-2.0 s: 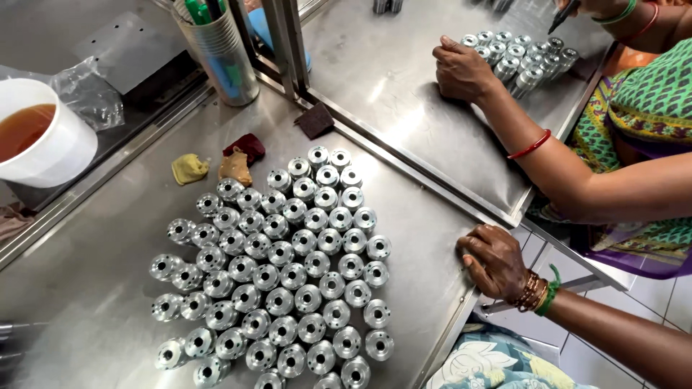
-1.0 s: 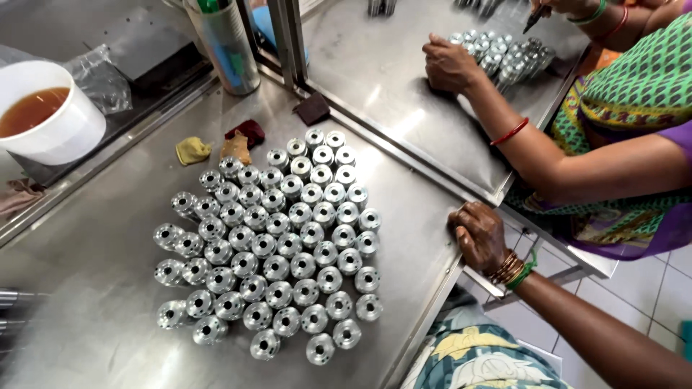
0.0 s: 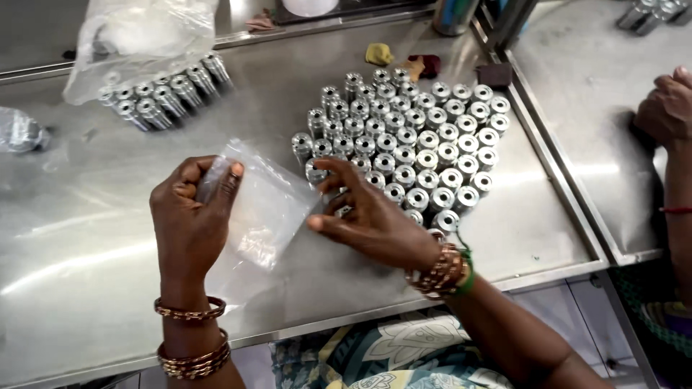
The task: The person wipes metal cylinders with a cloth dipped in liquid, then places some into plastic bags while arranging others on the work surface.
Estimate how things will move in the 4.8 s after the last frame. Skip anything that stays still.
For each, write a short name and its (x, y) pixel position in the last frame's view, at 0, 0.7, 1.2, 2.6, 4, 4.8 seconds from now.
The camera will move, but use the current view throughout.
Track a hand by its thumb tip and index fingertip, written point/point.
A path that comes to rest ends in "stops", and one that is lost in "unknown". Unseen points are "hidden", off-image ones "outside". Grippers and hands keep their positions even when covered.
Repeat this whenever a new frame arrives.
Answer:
metal cylinder: (216, 68) (216, 68) hidden (211, 68) hidden (168, 209)
clear plastic bag: (259, 205) (248, 257) (246, 255) (228, 263) (212, 263) (123, 199)
left hand: (231, 164)/(228, 167) (269, 235)/(244, 216) (301, 266)/(279, 250) (274, 260)/(267, 276) (236, 242)/(227, 228) (199, 260)/(165, 255)
right hand: (321, 219)/(323, 169) (307, 250)/(308, 217) (367, 195)/(363, 186) (230, 107)/(230, 91) (246, 240)/(263, 240) (171, 210)/(175, 213)

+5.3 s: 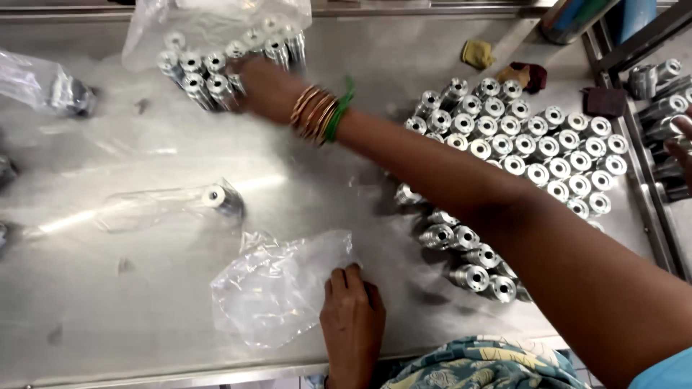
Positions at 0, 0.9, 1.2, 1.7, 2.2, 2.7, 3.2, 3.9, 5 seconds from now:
metal cylinder: (237, 84) (322, 175) (333, 241) (298, 214) (264, 190) (233, 167) (249, 174) stops
metal cylinder: hidden hidden hidden hidden hidden (251, 48) (220, 66) (331, 241) (283, 207)
clear plastic bag: (283, 286) (283, 276) (276, 275) (282, 280) (309, 234) (194, 134) (208, 133) stops
clear plastic bag: hidden hidden hidden hidden (346, 298) (286, 270) (277, 283) (277, 286) (298, 197)
left hand: (363, 285)/(353, 266) (345, 262)/(338, 275) (327, 250)/(336, 270) (325, 241)/(330, 263) (296, 233)/(313, 261) (361, 297)/(345, 262) (327, 282)/(323, 285) (320, 264)/(325, 266) (307, 241)/(311, 241)
right hand: (223, 119)/(217, 86) (320, 159)/(334, 156) (342, 220)/(345, 226) (327, 223)/(335, 233) (309, 262)/(287, 206) (244, 158)/(234, 144) (236, 80)/(227, 59) (342, 216)/(339, 218) (293, 201)/(284, 198)

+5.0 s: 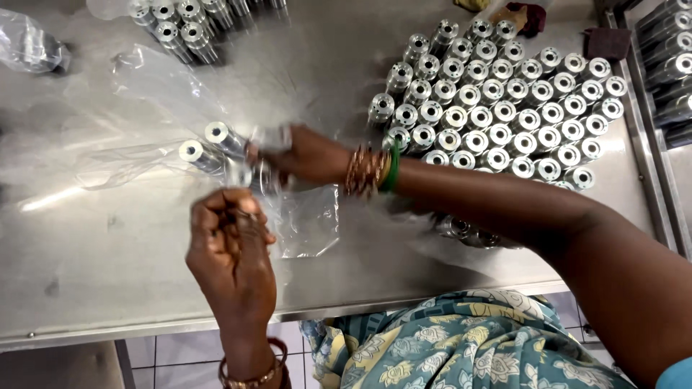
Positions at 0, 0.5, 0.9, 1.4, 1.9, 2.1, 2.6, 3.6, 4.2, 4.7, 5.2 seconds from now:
metal cylinder: (200, 157) (200, 157) (200, 157) (200, 157) (200, 157) (200, 157) (200, 157) (200, 157) (200, 157) (163, 147) hidden
metal cylinder: (251, 173) (223, 114) (224, 116) (224, 116) (224, 116) (224, 116) (224, 116) (224, 116) (224, 116) hidden hidden
metal cylinder: outside outside outside (285, 65) (336, 190) (331, 202) (318, 212) (148, 214) (11, 235) (60, 184) hidden
clear plastic bag: (143, 164) (143, 164) (143, 164) (143, 164) (143, 164) (143, 164) (143, 164) (143, 164) (143, 164) (125, 143) hidden
clear plastic bag: (176, 95) (176, 95) (176, 95) (176, 95) (176, 95) (176, 95) (176, 95) (176, 95) (176, 95) (89, 104) hidden
clear plastic bag: (263, 162) (224, 66) (222, 68) (222, 68) (222, 68) (222, 68) (222, 68) (222, 68) (222, 68) (177, 119) hidden
clear plastic bag: (303, 221) (266, 224) (263, 221) (264, 212) (267, 209) (267, 211) (263, 214) (166, 258) (62, 208) (145, 177) hidden
left hand: (255, 205)/(260, 205) (320, 249)/(316, 220) (307, 238)/(311, 233) (317, 225)/(313, 233) (315, 217)/(309, 212) (312, 219)/(312, 220) (300, 215)/(303, 224) (74, 276)/(80, 275) (93, 219)/(60, 223) (162, 194)/(68, 160) (26, 186)/outside
right hand: (257, 166)/(251, 164) (203, 61)/(215, 83) outside (287, 62)/(297, 49) (359, 189)/(351, 197) (355, 201)/(349, 206) (335, 208)/(332, 209) (158, 198)/(167, 186) (176, 134)/(204, 129) (159, 165)/(149, 114) (7, 204)/(6, 176)

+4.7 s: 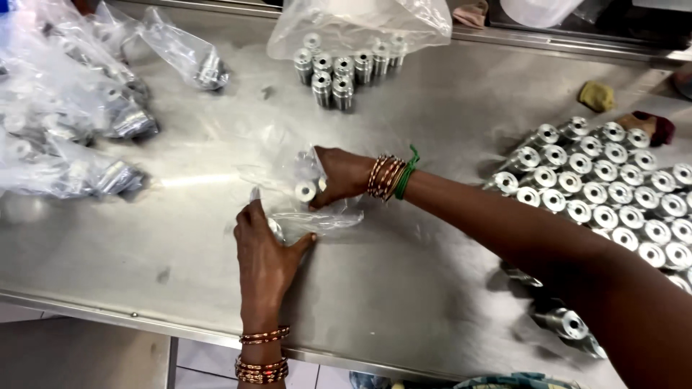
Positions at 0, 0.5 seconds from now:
left hand: (313, 239)/(248, 195) (203, 209)/(181, 188)
right hand: (312, 211)/(305, 161) (182, 220)/(180, 194)

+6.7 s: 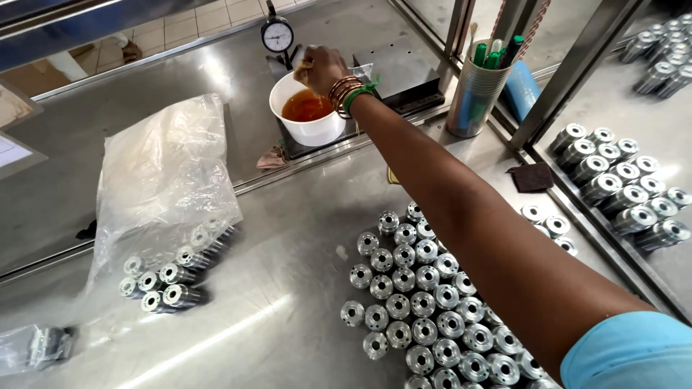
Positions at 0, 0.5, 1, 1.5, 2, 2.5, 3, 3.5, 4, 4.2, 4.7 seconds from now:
tan wiping cloth: (304, 73) (343, 82) (407, 251) (319, 388) (327, 385) (328, 336) (461, 254) (388, 288) (368, 360) (356, 351) (449, 252)
metal cylinder: (353, 313) (353, 313) (314, 324) (303, 345) (290, 371) outside outside stops
metal cylinder: (375, 345) (375, 345) (375, 345) (375, 345) (375, 345) (375, 345) (375, 345) (330, 360) (321, 385) (314, 382) outside
right hand: (297, 84)/(303, 72) (362, 50)/(348, 58) (416, 221)/(394, 236) (331, 367)/(326, 359) outside/(316, 365) (321, 314)/(320, 348) (484, 222)/(449, 234) (402, 274)/(378, 280) (318, 317)/(334, 341) (316, 320)/(327, 353) (459, 221)/(433, 247)

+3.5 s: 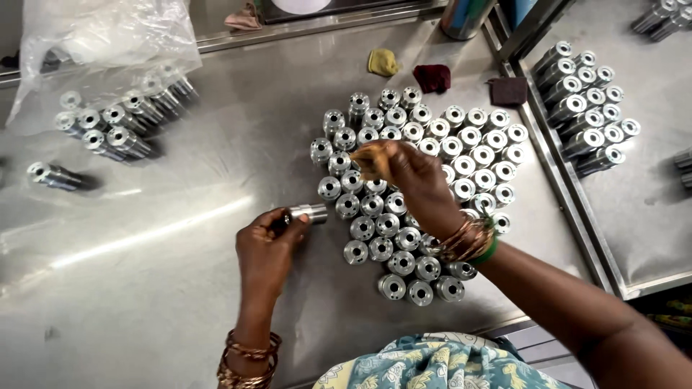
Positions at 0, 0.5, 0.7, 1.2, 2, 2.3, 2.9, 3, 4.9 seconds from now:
tan wiping cloth: (373, 160) (339, 226) (330, 215) (439, 140) (338, 198) (371, 169) (426, 121) (448, 126) hidden
metal cylinder: (306, 214) (299, 222) (295, 214) (80, 177) (80, 177) (80, 177) (80, 177) (80, 177) hidden
metal cylinder: (330, 188) (330, 188) (330, 188) (330, 188) (316, 215) (289, 236) (112, 191) (102, 192) hidden
left hand: (308, 225)/(298, 212) (290, 222)/(283, 202) (295, 230)/(281, 187) (276, 173)/(246, 127) (300, 216)/(301, 210) (289, 240)/(283, 218) (167, 189)/(147, 189) (202, 171)/(174, 142) (321, 189)/(329, 175)
right hand: (393, 145)/(363, 154) (297, 178)/(308, 207) (295, 180)/(301, 214) (459, 108)/(423, 134) (358, 193)/(348, 159) (301, 229)/(298, 198) (449, 87)/(406, 122) (477, 89)/(433, 115) unknown

